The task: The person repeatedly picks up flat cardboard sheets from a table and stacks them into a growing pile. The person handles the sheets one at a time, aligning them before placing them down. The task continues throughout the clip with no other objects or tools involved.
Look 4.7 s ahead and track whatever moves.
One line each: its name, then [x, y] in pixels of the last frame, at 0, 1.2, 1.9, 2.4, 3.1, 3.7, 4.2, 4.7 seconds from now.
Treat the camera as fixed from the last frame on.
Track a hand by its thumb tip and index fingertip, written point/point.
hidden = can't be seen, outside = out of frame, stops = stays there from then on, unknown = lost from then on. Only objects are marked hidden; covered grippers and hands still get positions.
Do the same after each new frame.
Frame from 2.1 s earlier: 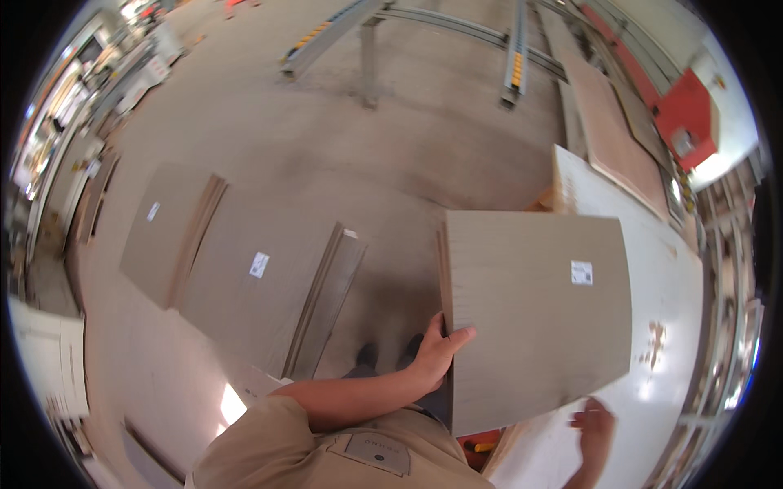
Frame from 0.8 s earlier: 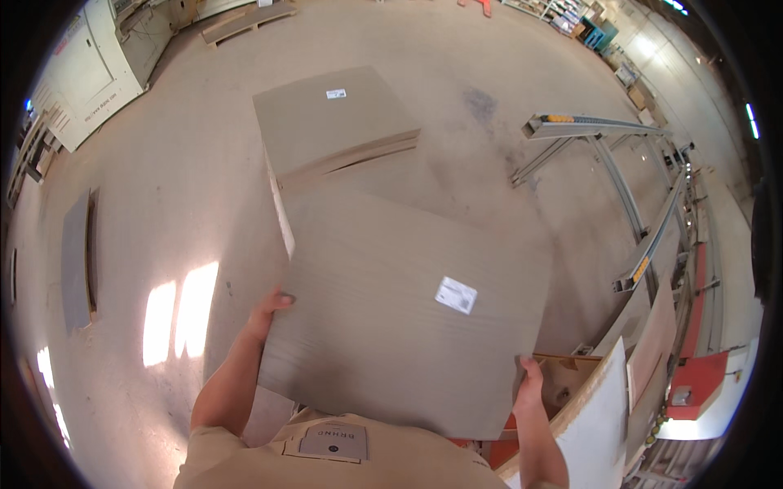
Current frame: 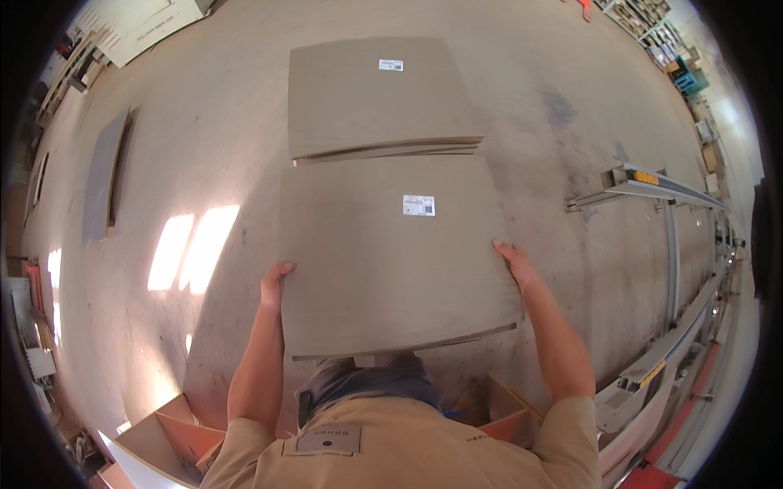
bundle of grey-brown labelled panels: [394, 251] [410, 228] [410, 228] [410, 228] hidden hidden hidden hidden
grey-brown labelled panel: hidden hidden [604, 474] [604, 474] [604, 474] outside outside outside
left hand: [287, 260]/[299, 258] [273, 256]/[285, 251] [290, 243]/[270, 224] [536, 371]/[560, 368] [575, 466]/[586, 466] [571, 487]/[571, 487] [614, 455]/[602, 454] outside
right hand: [495, 240]/[507, 246] [459, 240]/[472, 230] [486, 436]/[511, 427] outside outside outside outside outside

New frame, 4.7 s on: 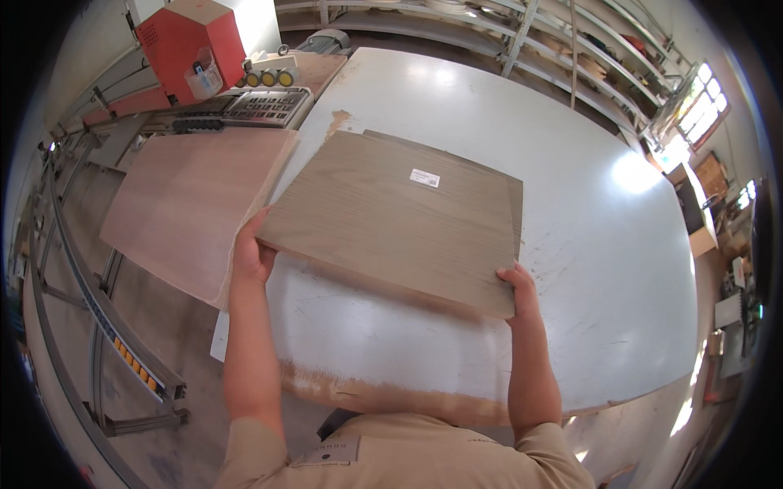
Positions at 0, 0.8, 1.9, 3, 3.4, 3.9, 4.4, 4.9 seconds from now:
grey-brown labelled panel: [401, 220] [426, 218] [445, 260] [445, 260] hidden hidden hidden hidden
grey-brown labelled panel: [116, 147] [116, 147] [178, 149] [404, 232] [502, 267] [482, 263] [467, 267] [473, 261]
left hand: [257, 213]/[274, 208] [332, 231]/[321, 208] [226, 183]/[209, 173] [225, 221]/[267, 209] [348, 284]/[336, 246] [379, 245]/[366, 225] [395, 249]/[380, 223] [385, 250]/[375, 222]
right hand: [500, 271]/[493, 254] [498, 288]/[524, 264] [352, 224]/[351, 207] [506, 333]/[495, 306] [579, 328]/[573, 315] [556, 306]/[563, 284] [557, 314]/[566, 282] [551, 308]/[566, 285]

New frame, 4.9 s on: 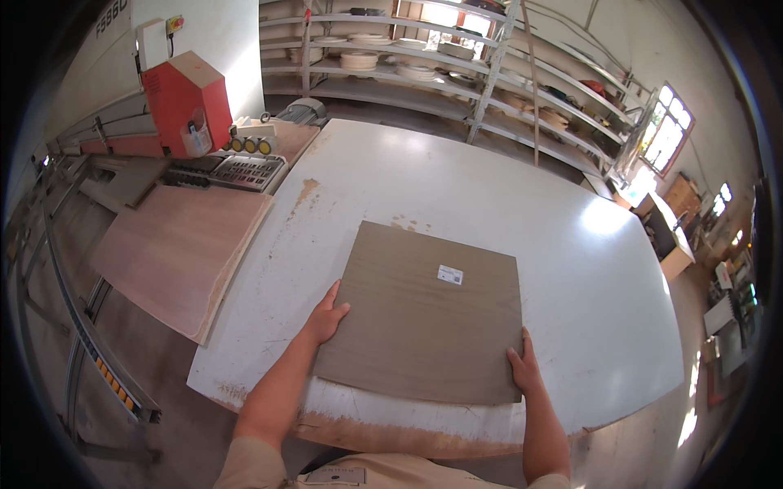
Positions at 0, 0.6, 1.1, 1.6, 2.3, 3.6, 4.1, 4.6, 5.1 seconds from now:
grey-brown labelled panel: [128, 180] [128, 180] [128, 180] [147, 183] [153, 208] [446, 331] [426, 331] [443, 323] [456, 267]
left hand: [347, 305]/[339, 281] [194, 251]/[184, 238] [194, 242]/[183, 227] [206, 253]/[207, 235] [193, 243]/[186, 231] [324, 298]/[323, 273] [337, 321]/[338, 300] [318, 379]/[321, 356] [365, 477]/[358, 471]
right hand: [510, 351]/[525, 328] [515, 347]/[529, 329] [404, 294]/[406, 267] [266, 223]/[277, 231] [269, 243]/[277, 238] [550, 356]/[544, 342] [525, 353]/[526, 338] [517, 266]/[520, 254] [493, 248]/[491, 249]

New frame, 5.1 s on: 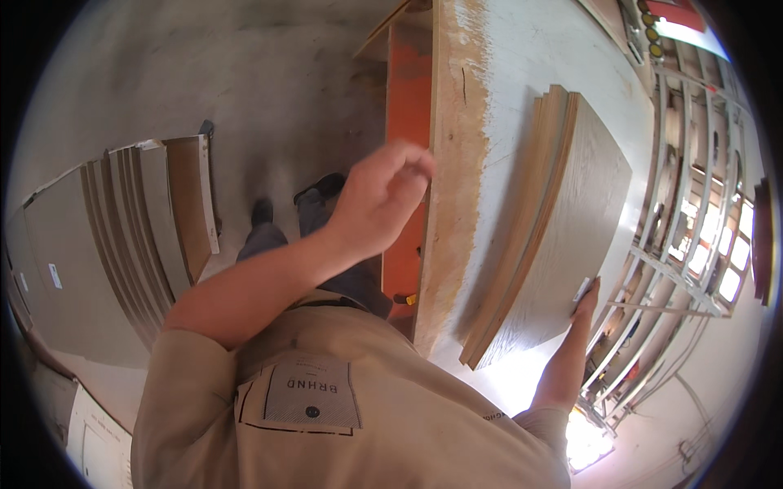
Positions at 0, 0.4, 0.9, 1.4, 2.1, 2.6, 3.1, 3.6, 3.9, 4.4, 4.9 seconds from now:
grey-brown labelled panel: [569, 238] [516, 234] [408, 253] [462, 180] [177, 439] hidden hidden hidden hidden hidden hidden
left hand: [418, 183]/[429, 170] [324, 314]/[383, 275] [345, 260]/[323, 205] [335, 213]/[328, 152] [154, 459]/[96, 354] [202, 470]/[163, 430] unknown
right hand: [598, 278]/[585, 273] [561, 302]/[548, 291] [575, 277]/[579, 259] [607, 200]/[589, 182] [665, 81]/outside unknown

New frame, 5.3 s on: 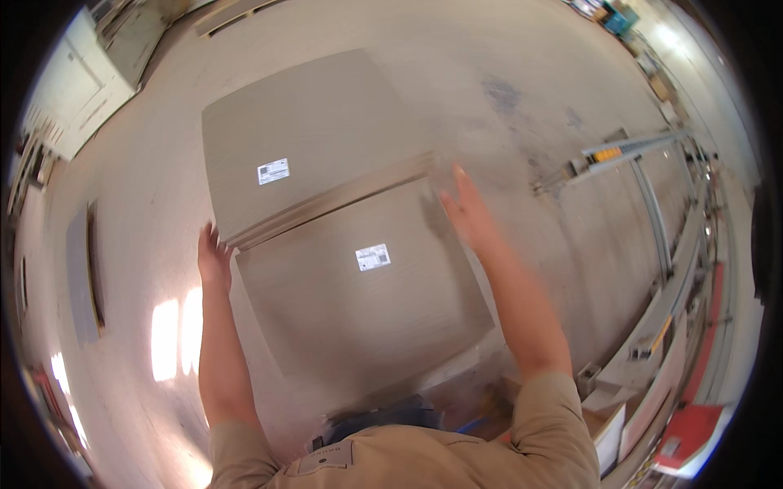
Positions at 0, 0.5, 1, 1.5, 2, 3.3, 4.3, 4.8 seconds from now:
grey-brown labelled panel: hidden [612, 458] [612, 458] [612, 458] [612, 458] outside outside outside
left hand: [202, 233]/[214, 223] [274, 357]/[271, 344] [452, 404]/[463, 399] [493, 484]/[505, 484] [562, 440]/[575, 433] [562, 428]/[575, 423] outside/[517, 487] [565, 474]/[578, 466]
right hand: [446, 196]/[455, 167] [573, 464]/[594, 452] outside outside outside outside outside outside

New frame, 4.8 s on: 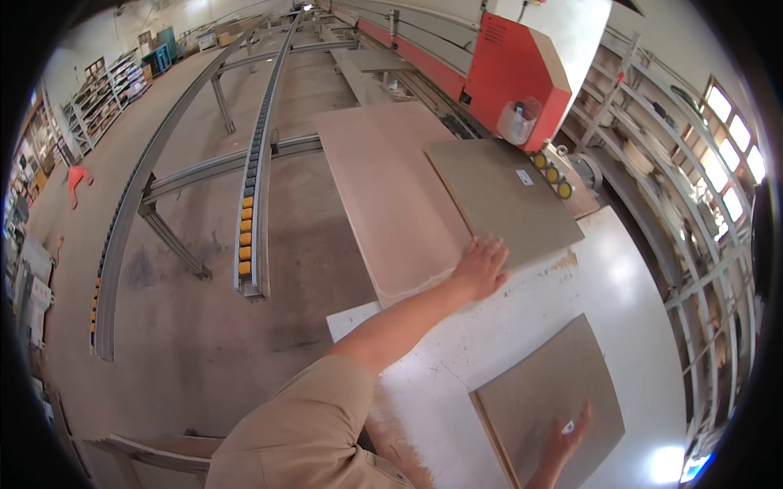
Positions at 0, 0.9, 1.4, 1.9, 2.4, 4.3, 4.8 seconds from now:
grey-brown labelled panel: [504, 198] [519, 249] [548, 417] [563, 457] [581, 459] [561, 415] hidden
grey-brown labelled panel: [377, 59] [377, 59] [377, 59] [377, 59] [377, 59] [507, 264] [544, 428]
left hand: [506, 280]/[503, 253] [452, 215]/[446, 205] [452, 267]/[497, 292] [499, 361]/[507, 365] [503, 375]/[508, 368] [413, 192]/[422, 192] [446, 306]/[460, 297]
right hand: [561, 426]/[587, 407] [536, 349]/[544, 341] outside/[545, 487] outside outside [540, 314]/[541, 312] outside/[552, 481]

